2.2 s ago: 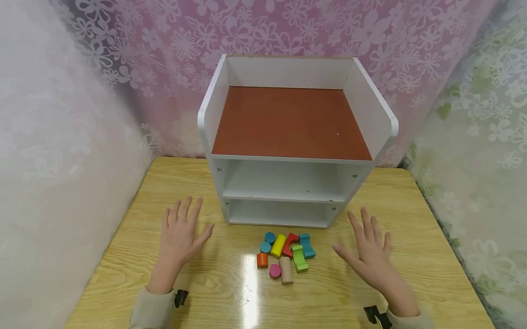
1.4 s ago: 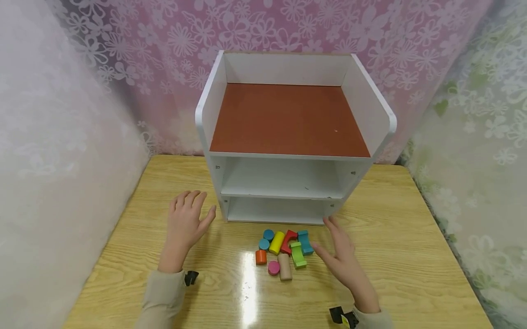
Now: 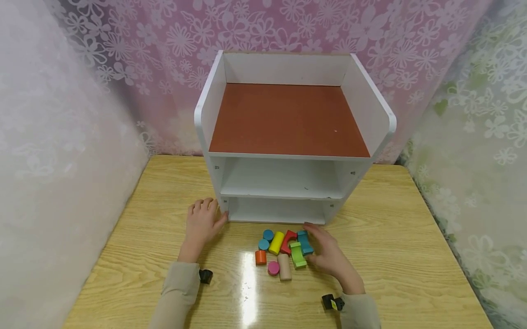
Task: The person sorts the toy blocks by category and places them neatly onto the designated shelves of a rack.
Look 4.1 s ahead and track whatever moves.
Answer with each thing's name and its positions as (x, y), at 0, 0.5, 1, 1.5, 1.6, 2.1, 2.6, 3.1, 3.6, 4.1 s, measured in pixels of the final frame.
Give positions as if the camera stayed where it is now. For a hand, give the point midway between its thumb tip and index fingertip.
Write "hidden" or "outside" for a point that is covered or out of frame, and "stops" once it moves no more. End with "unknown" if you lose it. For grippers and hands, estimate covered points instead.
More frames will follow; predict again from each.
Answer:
teal arch block: (306, 242) (306, 242) (308, 243) (310, 242) (309, 241) (309, 233) (314, 220) (310, 193) (287, 150) (260, 127)
left hand: (229, 207) (230, 209) (230, 204) (226, 188) (226, 187) (225, 186) (224, 183) (224, 181) (225, 183) (226, 177)
right hand: (310, 240) (310, 241) (311, 242) (312, 241) (312, 241) (312, 234) (318, 222) (315, 193) (289, 152) (261, 128)

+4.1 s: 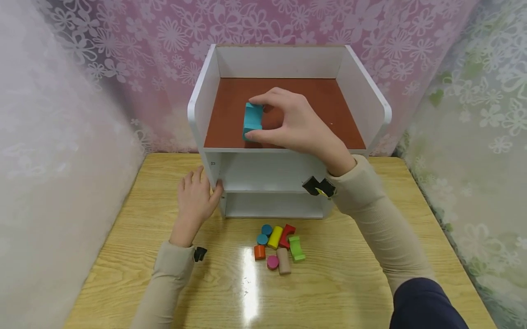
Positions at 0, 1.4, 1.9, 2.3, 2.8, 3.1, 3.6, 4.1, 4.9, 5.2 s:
teal arch block: (253, 122) (222, 125) (229, 126) stops
right hand: (254, 122) (225, 126) (231, 126) (234, 117) (255, 123) (269, 157) (277, 204) (286, 223) (299, 239) (300, 246)

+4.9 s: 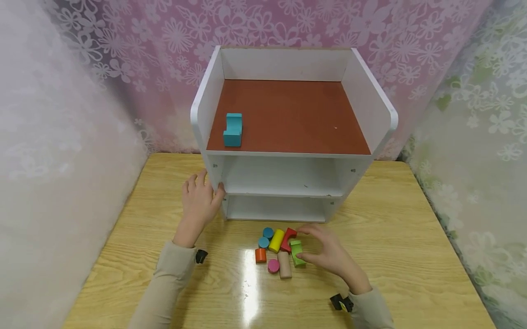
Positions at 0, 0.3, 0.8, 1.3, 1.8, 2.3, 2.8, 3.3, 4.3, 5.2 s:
lime green arch block: (297, 252) (297, 252) (297, 253) (299, 252) (303, 245) (304, 240) (306, 215) (299, 186) (285, 127) (286, 130)
right hand: (302, 242) (302, 250) (303, 252) (304, 250) (307, 246) (308, 239) (313, 217) (307, 188) (290, 128) (291, 126)

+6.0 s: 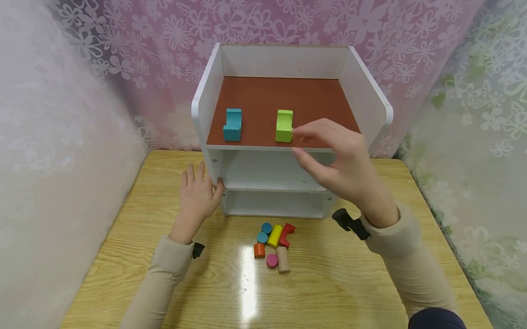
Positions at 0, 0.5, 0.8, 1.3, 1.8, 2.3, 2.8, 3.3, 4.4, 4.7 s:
red arch block: (286, 235) (286, 235) (286, 235) (286, 235) (286, 235) (286, 233) (287, 234) (288, 234) (297, 233) (303, 233)
right hand: (299, 146) (289, 197) (289, 206) (291, 217) (294, 227) (294, 231) (293, 235) (294, 236) (302, 232) (306, 233)

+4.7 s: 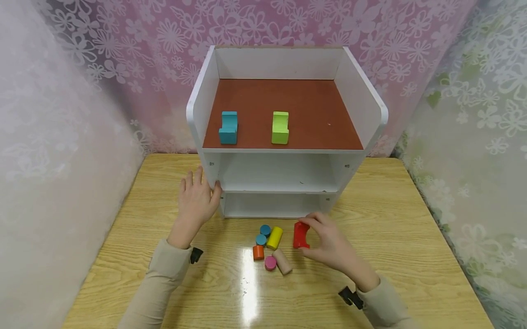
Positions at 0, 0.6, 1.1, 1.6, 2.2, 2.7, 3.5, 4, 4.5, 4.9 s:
red arch block: (301, 235) (309, 226) (318, 208) (327, 172) (330, 120) (325, 129) stops
right hand: (304, 235) (313, 227) (321, 206) (329, 172) (332, 122) (326, 131) (323, 124) (330, 123) (331, 157) (322, 194)

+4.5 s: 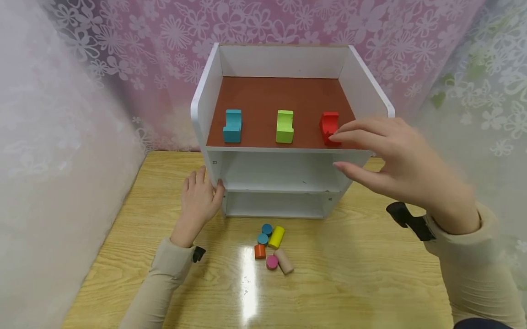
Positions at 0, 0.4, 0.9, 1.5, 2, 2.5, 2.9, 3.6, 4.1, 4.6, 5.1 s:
yellow cylinder block: (277, 237) (277, 237) (277, 237) (277, 237) (277, 234) (277, 235) (278, 233) (280, 229) (275, 224) (271, 202) (256, 180)
right hand: (339, 157) (329, 195) (303, 215) (279, 222) (277, 232) (279, 234) (279, 234) (282, 231) (276, 227) (271, 206) (256, 182)

